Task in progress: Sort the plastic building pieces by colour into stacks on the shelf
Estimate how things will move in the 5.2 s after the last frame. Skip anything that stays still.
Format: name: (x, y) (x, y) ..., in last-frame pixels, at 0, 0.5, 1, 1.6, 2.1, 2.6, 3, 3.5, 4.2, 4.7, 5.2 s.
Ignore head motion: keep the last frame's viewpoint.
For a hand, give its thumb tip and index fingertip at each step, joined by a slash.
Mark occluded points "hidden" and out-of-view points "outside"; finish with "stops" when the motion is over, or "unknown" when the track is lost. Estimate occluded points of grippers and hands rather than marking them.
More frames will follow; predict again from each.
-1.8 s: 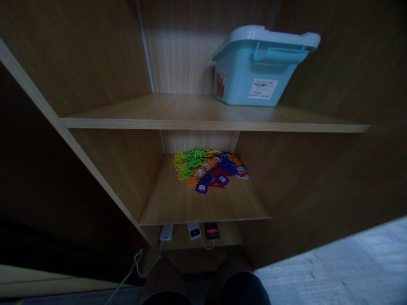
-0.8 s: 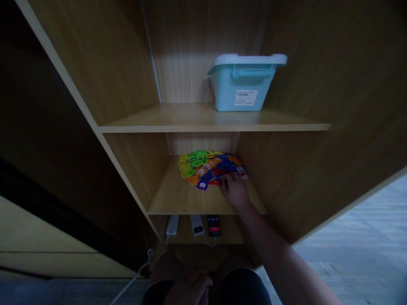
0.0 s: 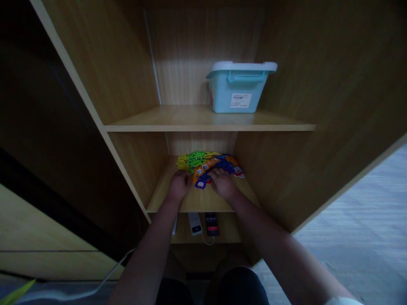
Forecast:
purple square piece with white sticker: (200, 184) (200, 184) (209, 184) (210, 185) (210, 186) (211, 186) (214, 182) (230, 182) stops
orange square building piece: (193, 179) (192, 180) (192, 179) (194, 185) (196, 190) (197, 190) (199, 187) stops
left hand: (189, 179)/(190, 178) (193, 184)/(192, 179) (192, 184)/(191, 177) (192, 188)/(198, 188) (191, 184)/(197, 185) (191, 187)/(197, 189) (191, 186)/(197, 184) (191, 185)/(197, 183) stops
right hand: (213, 182)/(208, 176) (213, 182)/(210, 180) (213, 181)/(211, 183) (207, 185)/(204, 181) (206, 187)/(207, 186) (206, 186)/(208, 185) (208, 183)/(210, 181) (203, 191)/(204, 185) (203, 192)/(202, 185) (202, 193)/(203, 186) (206, 183)/(206, 181)

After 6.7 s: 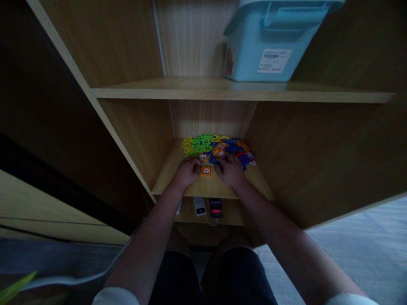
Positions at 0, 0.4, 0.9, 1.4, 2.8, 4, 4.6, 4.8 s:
orange square piece with white sticker: (219, 152) (216, 153) (213, 154) (204, 161) (207, 167) stops
left hand: (198, 166)/(201, 166) (198, 166)/(202, 166) (198, 165)/(200, 157) (201, 162)/(203, 161) (197, 166)/(205, 163) (197, 165)/(201, 168) stops
right hand: (216, 166)/(216, 159) (218, 166)/(220, 157) (218, 167)/(212, 154) (213, 172)/(207, 167) (211, 172)/(216, 169) (209, 176)/(212, 170) stops

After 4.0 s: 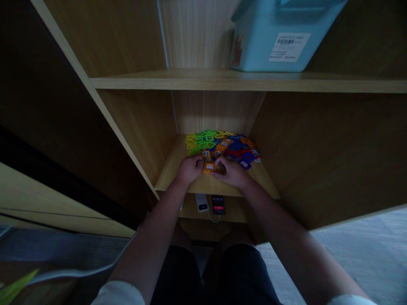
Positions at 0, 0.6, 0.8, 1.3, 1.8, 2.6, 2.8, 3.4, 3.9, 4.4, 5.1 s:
purple square piece with white sticker: (245, 164) (245, 164) (245, 164) (245, 164) (245, 164) (256, 167) stops
orange square piece with white sticker: hidden hidden hidden hidden (220, 149) (227, 154) (228, 154) (228, 154) (211, 160) stops
left hand: (200, 162)/(205, 165) (202, 164)/(206, 167) (201, 163)/(205, 165) (201, 165)/(205, 160) (201, 163)/(205, 161) (201, 163)/(205, 162) (201, 163)/(205, 161) (201, 163)/(205, 161) (209, 162)/(209, 161) (206, 158)/(204, 164) (203, 155)/(205, 156)
right hand: (212, 173)/(215, 166) (213, 173)/(215, 165) (214, 173)/(215, 165) (213, 171)/(216, 163) (220, 163)/(218, 158) (229, 159)/(231, 157) (230, 160)/(231, 158) (231, 158)/(229, 155) (218, 165)/(211, 162) (213, 168)/(212, 160) (215, 167)/(214, 162)

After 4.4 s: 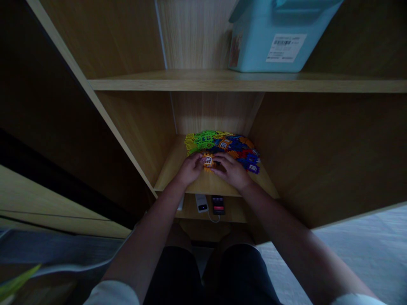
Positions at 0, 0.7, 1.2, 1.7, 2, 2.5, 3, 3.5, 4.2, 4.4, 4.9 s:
orange square piece with white sticker: (205, 154) (205, 154) (205, 154) (205, 154) (205, 154) (205, 154) (205, 154) (204, 152) (202, 150) (201, 151) (196, 151)
left hand: (205, 159)/(204, 164) (202, 155)/(204, 157) (203, 158)/(205, 159) (204, 159)/(205, 160) (204, 158)/(206, 161) (203, 158)/(205, 160) (201, 161)/(206, 159) (202, 162)/(206, 160) (202, 161)/(203, 152) stops

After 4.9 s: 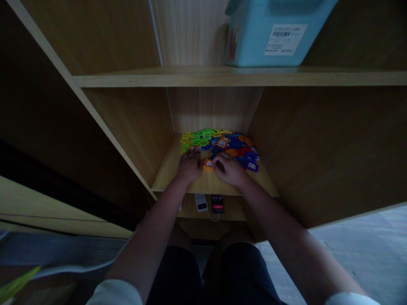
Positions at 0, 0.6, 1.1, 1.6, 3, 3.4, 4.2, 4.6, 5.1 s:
orange square piece with white sticker: (194, 150) (190, 149) (188, 149) (186, 149) (202, 140) (218, 149) (219, 152) (213, 160) (212, 159)
left hand: (203, 162)/(200, 154) (200, 160)/(195, 153) (198, 160)/(194, 152) (197, 160)/(191, 152) (202, 157)/(203, 145) (212, 170)/(217, 155) (215, 173)/(219, 164) (207, 162)/(209, 159) (199, 160)/(204, 154)
right hand: (213, 165)/(213, 165) (212, 166)/(213, 165) (210, 172)/(212, 161) (210, 172)/(212, 162) (214, 162)/(216, 153) (218, 160)/(221, 148) (222, 157)/(215, 152) (215, 165)/(211, 158) (214, 165)/(214, 160)

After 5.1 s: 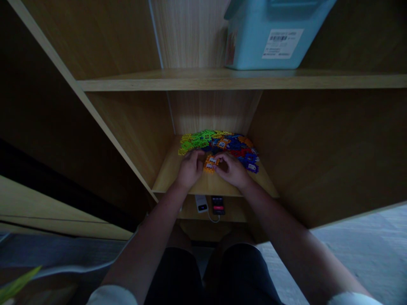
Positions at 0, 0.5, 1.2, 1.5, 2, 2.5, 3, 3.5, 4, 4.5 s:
plain orange square piece: hidden hidden hidden hidden (226, 156) (226, 156) (218, 152) (208, 158) (209, 160) (208, 163)
left hand: (199, 161)/(204, 155) (206, 175)/(208, 157) (208, 174)/(209, 159) (206, 173)/(208, 158) (206, 173)/(207, 158) (206, 173)/(207, 158) (210, 168)/(206, 155) (208, 164)/(209, 154) (207, 164)/(208, 157) (206, 171)/(204, 153)
right hand: (214, 166)/(214, 161) (212, 170)/(212, 163) (212, 171)/(211, 164) (221, 159)/(218, 158) (225, 159)/(229, 155) (227, 160)/(229, 160) (222, 157)/(223, 156) (215, 167)/(212, 164) stops

